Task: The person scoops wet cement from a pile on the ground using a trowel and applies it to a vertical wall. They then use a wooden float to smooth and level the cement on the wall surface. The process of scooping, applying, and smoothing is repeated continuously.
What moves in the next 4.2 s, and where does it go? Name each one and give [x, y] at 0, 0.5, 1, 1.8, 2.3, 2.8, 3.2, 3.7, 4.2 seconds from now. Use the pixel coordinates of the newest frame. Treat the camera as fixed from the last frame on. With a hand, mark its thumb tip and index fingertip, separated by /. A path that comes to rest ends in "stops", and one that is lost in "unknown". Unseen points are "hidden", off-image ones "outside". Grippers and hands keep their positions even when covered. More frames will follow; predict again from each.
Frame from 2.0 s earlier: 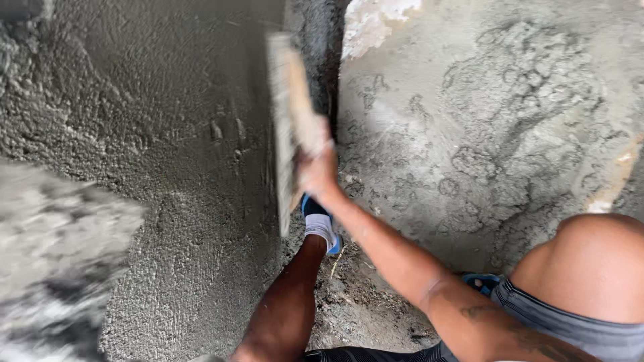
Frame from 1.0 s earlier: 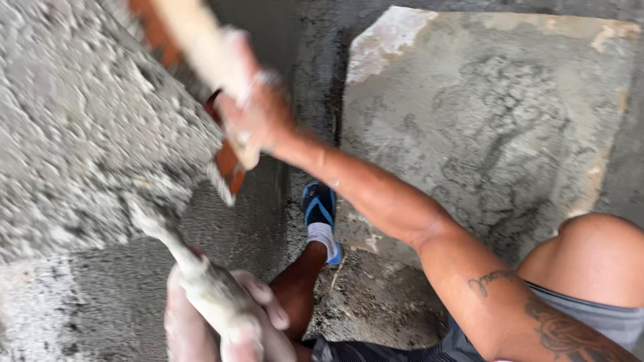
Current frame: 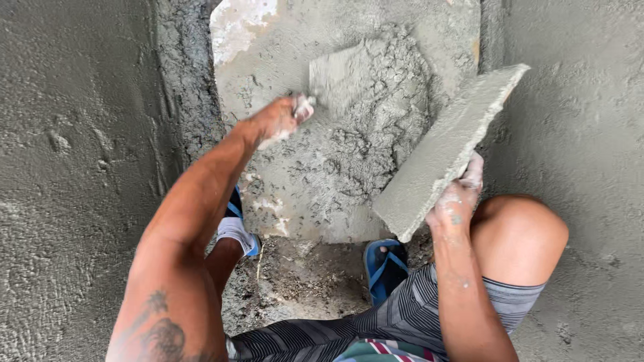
pointed metal trowel: [337, 80] [307, 99] [33, 124] [71, 135] [108, 178] [110, 160] [108, 163] [145, 129] [176, 101]
orange float with wooden handle: [451, 149] [355, 131] [200, 92] outside outside outside outside outside [244, 1]
left hand: [304, 113]/[318, 95] [279, 192]/[284, 161] [129, 209]/[93, 177] [83, 208]/[95, 177] [100, 208]/[113, 190] [103, 227]/[115, 209] [95, 233]/[108, 193] [146, 227]/[151, 220] [156, 175]/[150, 160]
right hand: [442, 160]/[460, 143] [348, 135]/[342, 120] [172, 99]/[164, 81] outside outside outside outside outside outside

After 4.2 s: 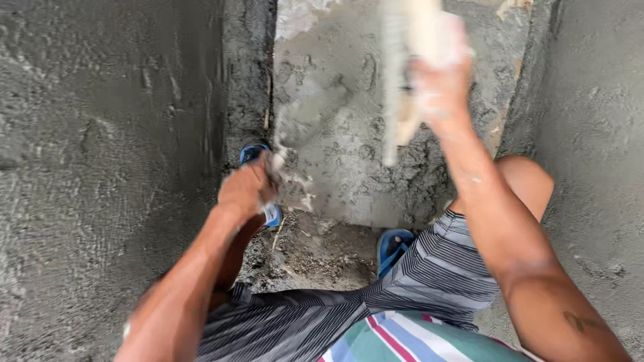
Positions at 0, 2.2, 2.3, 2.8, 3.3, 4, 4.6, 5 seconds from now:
pointed metal trowel: [304, 121] [280, 141] [308, 175] [309, 222] [291, 131] [321, 215] [315, 169] [300, 181]
orange float with wooden handle: [408, 65] [122, 38] [97, 55] [25, 118] [119, 13] [66, 127] outside [100, 137]
left hand: [270, 175]/[263, 162] [310, 176]/[309, 176] [312, 182]/[312, 185] [316, 187]/[311, 188] [315, 183]/[297, 173] [328, 192]/[323, 190] [320, 199]/[302, 178] [307, 205]/[298, 203]
right hand: [418, 65]/[428, 30] outside [94, 12]/[102, 3] [118, 118]/[82, 61] outside [150, 122]/[97, 87] [61, 46]/outside [183, 136]/[147, 122]

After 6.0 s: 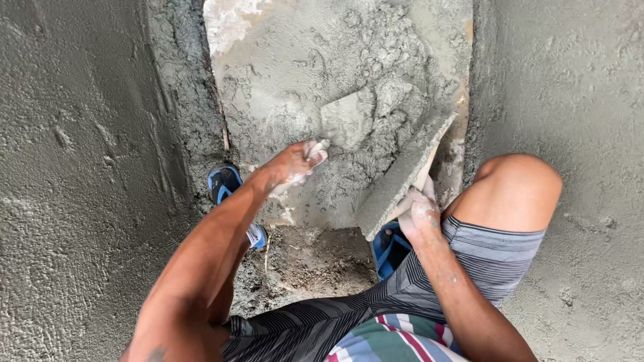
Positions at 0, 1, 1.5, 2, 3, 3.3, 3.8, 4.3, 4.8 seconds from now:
pointed metal trowel: [345, 119] [352, 108] [347, 109] [309, 121] outside outside outside outside hidden
orange float with wooden handle: [408, 176] [403, 174] [403, 171] [347, 140] outside outside outside outside outside
left hand: [319, 164]/[325, 149] [327, 151]/[331, 142] [315, 144]/[318, 137] [270, 203]/[264, 166] [53, 117]/[79, 93] outside/[38, 63] outside outside outside
right hand: [407, 196]/[418, 165] [400, 189]/[410, 167] [405, 183]/[412, 160] [338, 149]/[325, 132] outside outside outside outside outside

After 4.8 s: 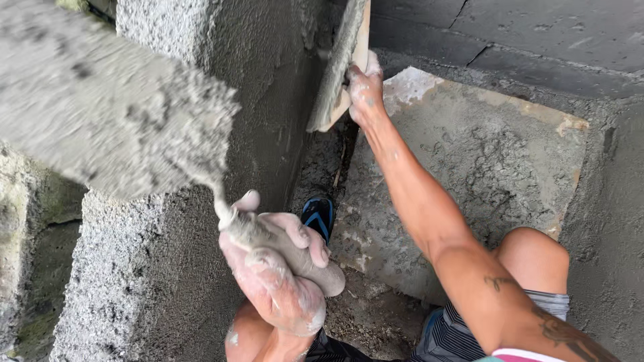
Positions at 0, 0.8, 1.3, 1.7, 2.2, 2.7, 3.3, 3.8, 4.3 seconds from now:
pointed metal trowel: [136, 126] [203, 97] [165, 120] [194, 115] [420, 147] [451, 209] [624, 230] [527, 208] [522, 214]
orange float with wooden handle: [342, 60] [280, 45] [320, 47] [228, 84] [432, 225] [440, 252] [442, 207] [462, 197] [484, 198]
left hand: [255, 256]/[252, 201] [279, 228]/[283, 180] [259, 254]/[248, 198] [281, 247]/[257, 195] [408, 221]/[407, 207] [428, 243]/[434, 249] [433, 214]/[431, 197] [464, 208]/[458, 194] [478, 207]/[471, 191]
right hand: [344, 65]/[351, 44] [294, 38]/outside [335, 28]/[354, 0] [262, 135]/[270, 89] [438, 230]/[457, 210] [440, 264]/[432, 254] [569, 289]/[578, 276] [523, 248]/[524, 239] [510, 256]/[507, 248]

